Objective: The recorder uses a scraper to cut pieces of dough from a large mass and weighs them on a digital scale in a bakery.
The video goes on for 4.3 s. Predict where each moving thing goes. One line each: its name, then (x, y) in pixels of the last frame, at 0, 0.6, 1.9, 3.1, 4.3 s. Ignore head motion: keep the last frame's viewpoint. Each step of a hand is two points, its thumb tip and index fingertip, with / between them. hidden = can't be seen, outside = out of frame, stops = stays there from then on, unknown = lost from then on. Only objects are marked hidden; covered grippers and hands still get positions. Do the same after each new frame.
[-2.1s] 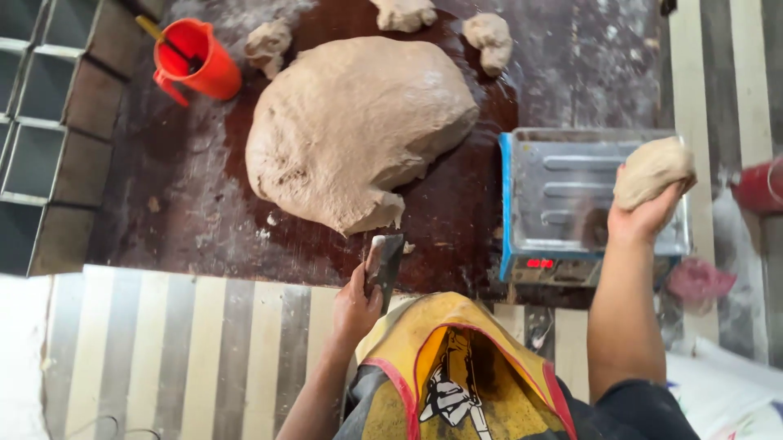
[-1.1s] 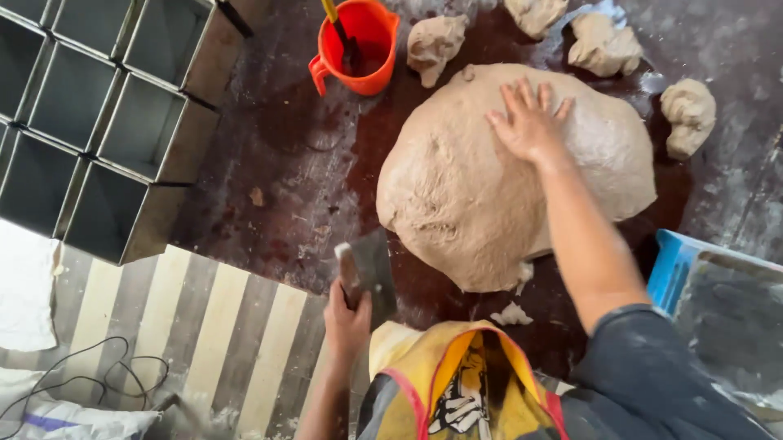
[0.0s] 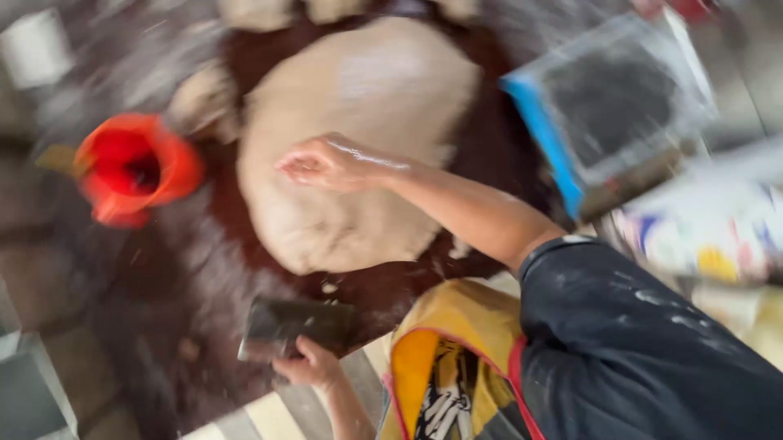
metal dough scraper: (296, 329) (325, 305) (442, 221) (453, 219) (414, 305)
lump of dough: hidden hidden (442, 269) (540, 281) (683, 155)
left hand: (300, 336)/(275, 346) (325, 329)/(301, 329) (428, 236)/(424, 225) (452, 245)/(442, 213) (415, 322)/(383, 303)
right hand: (296, 176)/(282, 165) (690, 132)/(700, 104) (433, 265)/(426, 246) (515, 282)/(519, 248) (453, 273)/(443, 259)

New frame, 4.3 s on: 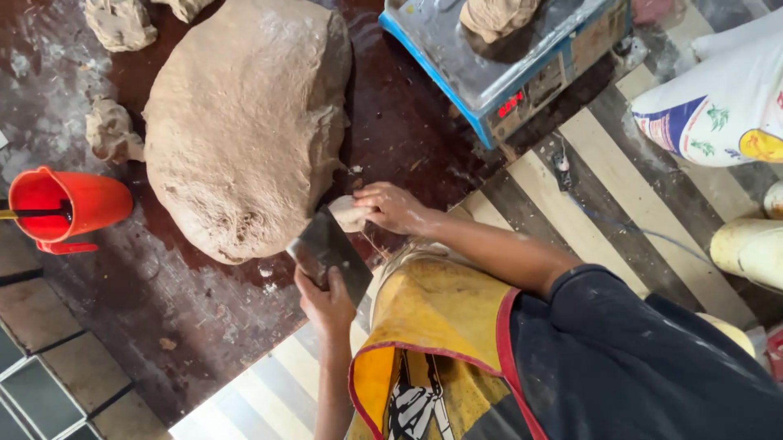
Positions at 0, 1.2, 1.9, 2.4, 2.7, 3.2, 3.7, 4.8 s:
metal dough scraper: (329, 254) (337, 256) (317, 229) (339, 223) (341, 216) (259, 275) (201, 272) (291, 206)
lump of dough: (498, 15) (498, 15) (498, 15) (498, 15) (451, 25) outside outside hidden
left hand: (331, 269)/(301, 261) (343, 262)/(311, 261) (320, 234)/(295, 238) (343, 231)/(313, 229) (345, 227)/(320, 221) (266, 286)/(248, 280) (202, 281)/(186, 274) (287, 236)/(283, 222)
right hand: (366, 214)/(353, 205) (334, 206)/(327, 203) (355, 203)/(354, 204) outside (446, 32)/(456, 1) outside outside (318, 249)/(307, 232)

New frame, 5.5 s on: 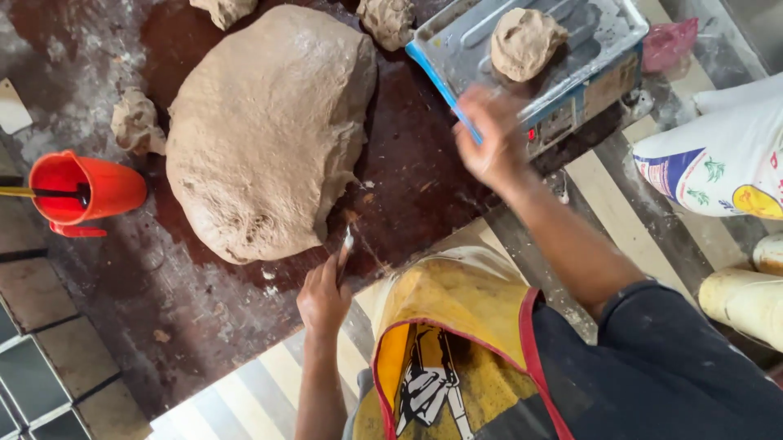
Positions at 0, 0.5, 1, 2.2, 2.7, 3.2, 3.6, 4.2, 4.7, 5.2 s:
metal dough scraper: (345, 251) (336, 252) (392, 133) (338, 154) (344, 212) (361, 252) (363, 260) (394, 219) (449, 27) (323, 282)
left hand: (343, 278)/(335, 252) (343, 273)/(326, 258) (381, 163)/(374, 148) (346, 178)/(331, 161) (356, 236)/(332, 225) (375, 268)/(354, 259) (382, 275)/(358, 267) (401, 230)/(375, 214) (451, 38)/(424, 27) (330, 282)/(306, 284)
right hand: (458, 119)/(459, 106) (363, 173)/(367, 143) (388, 180)/(391, 176) (464, 85)/(465, 55) outside (592, 18)/(592, 3) (561, 12)/outside (520, 61)/(519, 49) (605, 90)/(584, 81) (429, 129)/(435, 124)

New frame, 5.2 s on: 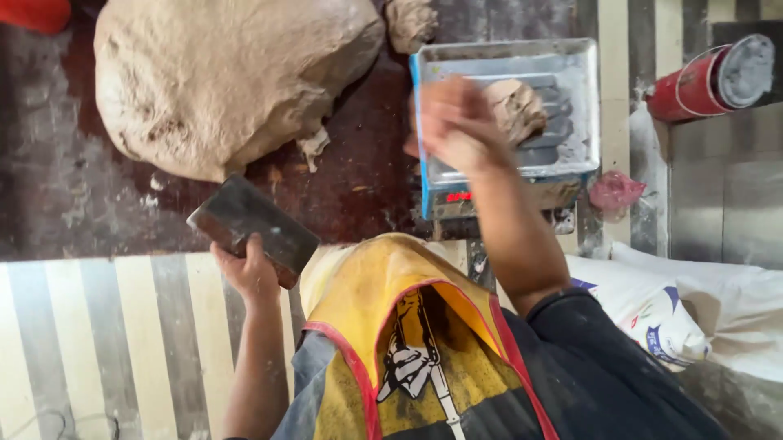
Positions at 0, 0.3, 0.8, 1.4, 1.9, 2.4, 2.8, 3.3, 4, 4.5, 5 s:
metal dough scraper: (253, 229) (249, 252) (279, 219) (255, 223) (190, 193) (140, 143) (323, 71) (375, 153) (332, 150) (330, 131) (265, 209)
lump of dough: (514, 110) (514, 110) (514, 110) (550, 91) outside outside outside outside stops
lump of dough: hidden hidden hidden hidden hidden hidden hidden hidden (332, 163) (468, 137) (519, 130)
left hand: (260, 232)/(236, 222) (251, 261)/(220, 252) (279, 225)/(260, 215) (253, 231)/(235, 220) (186, 208)/(171, 193) (138, 157)/(119, 142) (293, 92)/(299, 68) (356, 156)/(370, 140) (316, 169)/(315, 128) (323, 159)/(321, 122) (266, 226)/(250, 201)
right hand: (436, 134)/(443, 133) (431, 127)/(450, 83) (472, 154)/(540, 90) (549, 80)/(564, 70) outside outside (330, 114)/(347, 102) (340, 184)/(351, 176) (324, 177)/(338, 157) (442, 162)/(480, 137) (325, 178)/(350, 136)

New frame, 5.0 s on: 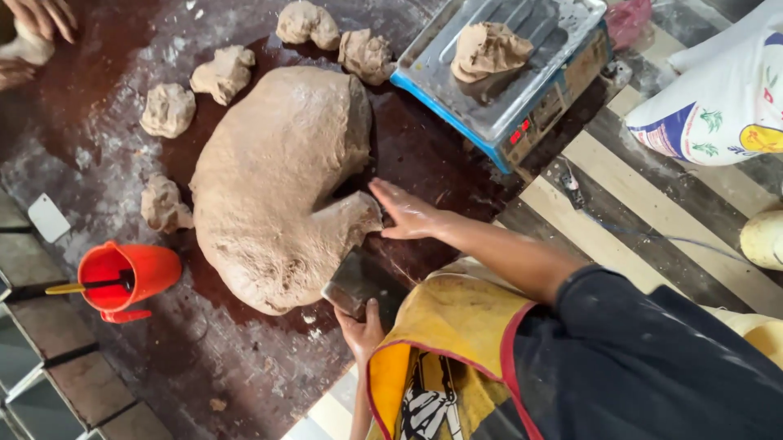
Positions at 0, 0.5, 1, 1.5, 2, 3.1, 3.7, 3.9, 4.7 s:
metal dough scraper: (363, 288) (355, 284) (371, 254) (519, 45) (373, 257) (391, 300) (404, 309) (401, 309) (304, 356)
lump of dough: (489, 53) (489, 53) (489, 53) (489, 53) (489, 53) (489, 53) (496, 36) (477, 47) (184, 150)
left hand: (374, 300)/(349, 291) (363, 299)/(347, 295) (380, 269)/(360, 261) (513, 75)/(498, 21) (389, 267)/(347, 263) (407, 316)/(385, 304) (417, 326)/(397, 315) (419, 329)/(396, 318) (321, 382)/(302, 372)
right hand: (384, 228)/(373, 183) (363, 233)/(342, 199) (434, 149)/(432, 122) (509, 99)/(510, 92) (481, 164)/(452, 144) (493, 178)/(482, 170) (494, 32)/(493, 11) (473, 61)/(474, 13) (156, 191)/(134, 167)

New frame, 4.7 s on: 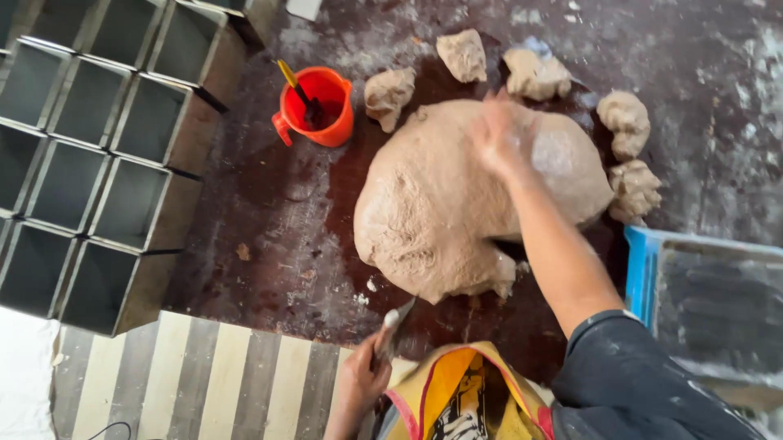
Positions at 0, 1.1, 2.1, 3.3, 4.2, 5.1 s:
metal dough scraper: (395, 326) (533, 302) (512, 309) (464, 346) (501, 269) (506, 331)
lump of dough: hidden (518, 329) (633, 377) (733, 338) stops
left hand: (384, 360)/(381, 334) (505, 327)/(520, 312) (498, 335)/(495, 306) (462, 369)/(456, 348) (491, 296)/(487, 273) (492, 347)/(498, 331)
right hand: (481, 111)/(495, 81) (527, 365)/(550, 352) (619, 388)/(675, 366) (485, 341)/(514, 290) (536, 339)/(540, 325) outside

